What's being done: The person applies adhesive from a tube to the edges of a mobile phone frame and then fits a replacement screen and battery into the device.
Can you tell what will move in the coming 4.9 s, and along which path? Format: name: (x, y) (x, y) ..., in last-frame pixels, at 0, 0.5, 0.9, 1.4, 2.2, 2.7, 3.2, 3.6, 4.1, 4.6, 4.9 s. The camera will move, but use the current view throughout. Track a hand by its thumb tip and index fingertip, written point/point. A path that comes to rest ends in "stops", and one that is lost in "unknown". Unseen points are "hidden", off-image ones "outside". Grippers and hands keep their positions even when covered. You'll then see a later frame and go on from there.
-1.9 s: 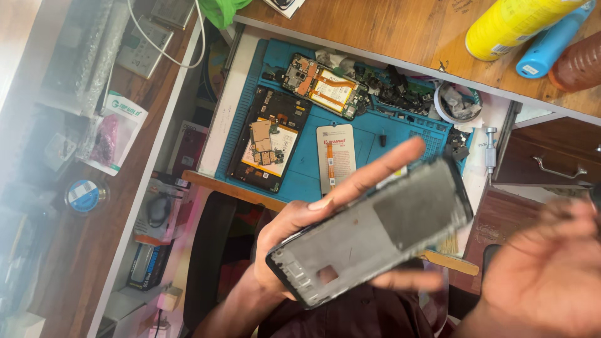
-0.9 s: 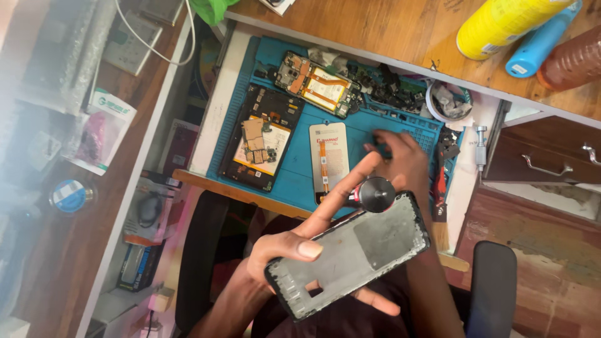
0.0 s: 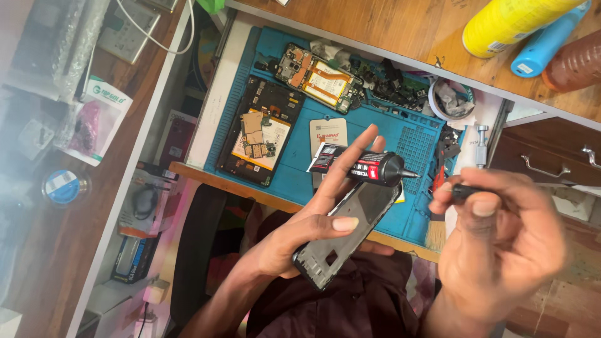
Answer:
phone frame with grey metal plate: (346, 235) (348, 234) (348, 232) (347, 232) (346, 229) (361, 269) (302, 197) (260, 172) (266, 176) (270, 179) (273, 180)
red and blue adhesive tube: (362, 165) (362, 163) (362, 163) (359, 162) (355, 166) (402, 214) (422, 147) (424, 156) stops
small black tube cap: (464, 192) (444, 179) (441, 176) (441, 174) (417, 173) (419, 127) (421, 101) (425, 113) stops
left hand: (357, 223)/(367, 131) (365, 226)/(370, 127) (363, 221)/(369, 128) (360, 222)/(370, 127) (368, 238)/(380, 145) (321, 227)/(404, 189) (253, 176)/(299, 113) (205, 158)/(240, 105) (218, 164)/(259, 117) (223, 164)/(266, 122) (225, 163)/(269, 123)
right hand: (473, 202)/(473, 188) (457, 175)/(459, 164) (456, 172)/(455, 163) (457, 171)/(454, 161) (434, 167)/(440, 165) (441, 185)/(414, 169) (426, 180)/(430, 170) (395, 151)/(405, 137) (330, 118)/(323, 110) (334, 122)/(326, 113) (332, 116)/(329, 110)

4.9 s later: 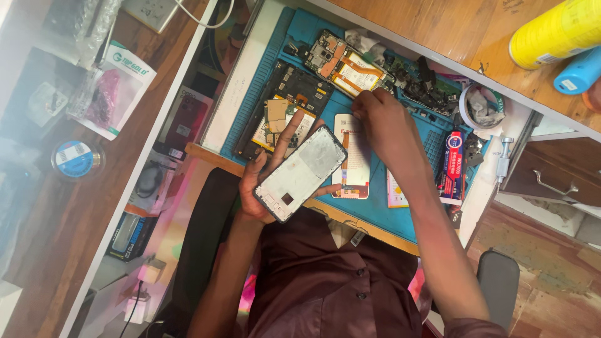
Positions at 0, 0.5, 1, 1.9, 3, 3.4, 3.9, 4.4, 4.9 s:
phone frame with grey metal plate: (300, 174) (300, 174) (301, 174) (307, 173) (305, 158) (328, 170) (318, 161) (342, 161) (368, 162)
replacement screen with orange flex cable: (351, 157) (351, 157) (351, 157) (351, 157) (351, 157) (367, 149) (386, 167) (514, 188) (521, 232)
left hand: (255, 151)/(300, 112) (254, 149)/(300, 111) (257, 150)/(299, 112) (265, 148)/(306, 111) (299, 208)/(286, 112) (266, 182)/(300, 95) (273, 136)/(314, 98) (293, 134)/(356, 101) (344, 197)/(364, 102)
right hand: (362, 113)/(360, 106) (352, 119)/(358, 108) (507, 132)/(507, 133) (575, 148)/(576, 149) (339, 175)/(384, 131) (360, 160)/(394, 123) (404, 161)/(398, 143) (545, 212)/(486, 155) (457, 279)/(528, 194)

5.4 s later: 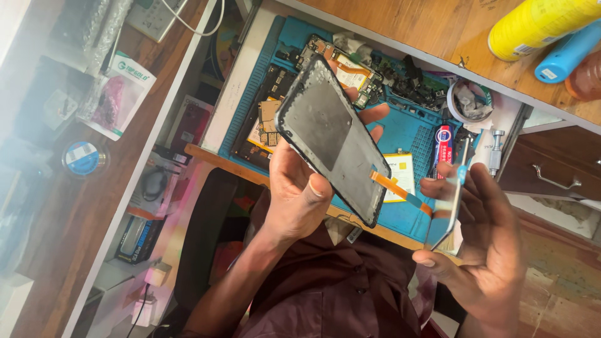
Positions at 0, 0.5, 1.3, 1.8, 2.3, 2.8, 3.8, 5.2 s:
phone frame with grey metal plate: (333, 141) (359, 158) (378, 152) (367, 144) (365, 146) (365, 146) (374, 149) (392, 161)
replacement screen with orange flex cable: (453, 199) (461, 185) (413, 155) (392, 143) (384, 142) (381, 141) (381, 149) (391, 160)
left hand: (319, 185)/(334, 97) (366, 221)/(349, 97) (395, 192)/(370, 95) (386, 171)/(360, 89) (384, 170)/(359, 91) (386, 171)/(360, 96) (392, 214)/(366, 105) (343, 134)/(359, 99)
right hand: (418, 254)/(486, 169) (427, 249)/(499, 152) (402, 206)/(436, 114) (386, 198)/(415, 103) (380, 195)/(409, 102) (379, 198)/(408, 102) (377, 222)/(400, 145) (445, 201)/(445, 194)

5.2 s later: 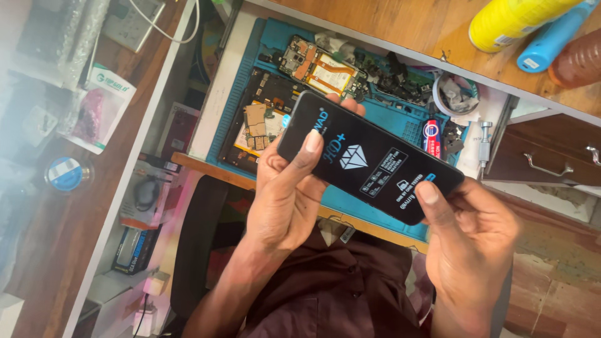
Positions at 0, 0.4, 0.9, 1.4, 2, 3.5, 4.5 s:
phone frame with grey metal plate: (370, 160) (370, 162) (366, 161) (341, 158) (354, 155) (369, 151) (356, 146)
replacement screen with orange flex cable: (370, 158) (370, 160) (364, 164) (335, 162) (350, 160) (364, 158) (356, 150)
left hand: (315, 136)/(332, 100) (316, 136)/(329, 100) (322, 147)/(316, 95) (312, 150)/(340, 101) (310, 145)/(378, 124) (343, 214)/(318, 100) (358, 224)/(363, 140)
right hand: (426, 196)/(426, 188) (430, 195)/(425, 184) (418, 213)/(431, 193) (373, 217)/(375, 205) (355, 214)/(383, 172) (349, 206)/(373, 164) (392, 238)/(384, 203)

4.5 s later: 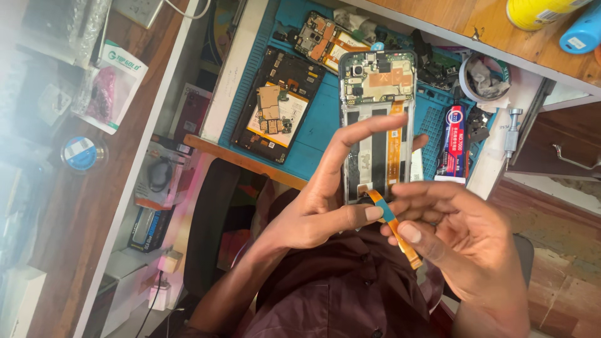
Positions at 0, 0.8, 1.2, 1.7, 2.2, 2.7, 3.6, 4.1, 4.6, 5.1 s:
phone frame with grey metal plate: (377, 130) (369, 123) (380, 128) (381, 142) (380, 144) (381, 149) (357, 142) (355, 136) stops
replacement screen with orange flex cable: (377, 133) (369, 128) (380, 131) (381, 144) (380, 146) (381, 151) (357, 144) (355, 138) stops
left hand: (376, 213)/(386, 123) (371, 215)/(374, 185) (376, 215)/(387, 166) (365, 215)/(385, 117) (368, 222)/(369, 98) (369, 223)/(368, 106) (349, 163)/(342, 129) (345, 169)/(343, 163) (340, 173)/(341, 157) (334, 167)/(341, 161)
right hand: (410, 229)/(402, 192) (393, 217)/(412, 174) (398, 205)/(401, 181) (387, 208)/(385, 189) (392, 214)/(385, 191) (411, 242)/(370, 200) (369, 159)/(369, 146) (363, 158)/(375, 146) (356, 167)/(360, 162) (341, 179)/(343, 173)

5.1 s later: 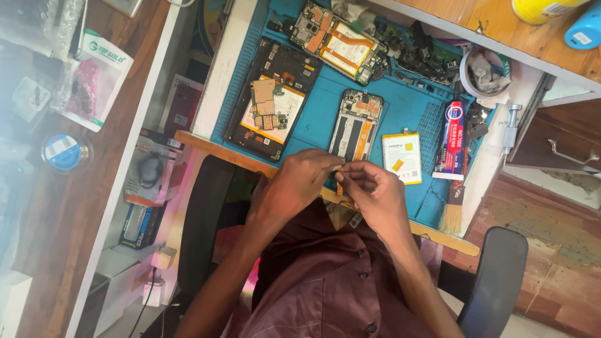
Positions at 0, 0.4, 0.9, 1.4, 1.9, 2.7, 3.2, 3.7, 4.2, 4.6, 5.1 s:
left hand: (332, 166)/(339, 159) (332, 171)/(338, 161) (332, 173)/(339, 158) (329, 170)/(338, 159) (330, 162)/(336, 149) (334, 163)/(335, 152) (324, 140)/(322, 136) (267, 218)/(260, 211) (272, 198)/(263, 193) (308, 173)/(308, 161) (341, 144)/(344, 135)
right hand: (338, 178)/(340, 172) (339, 178)/(338, 169) (339, 175)/(339, 168) (340, 174)/(339, 167) (340, 175)/(340, 167) (340, 176)/(340, 168) (341, 175)/(339, 168) (348, 167)/(355, 157) (340, 157)/(357, 149) (343, 151)/(357, 148) (347, 158)/(357, 145)

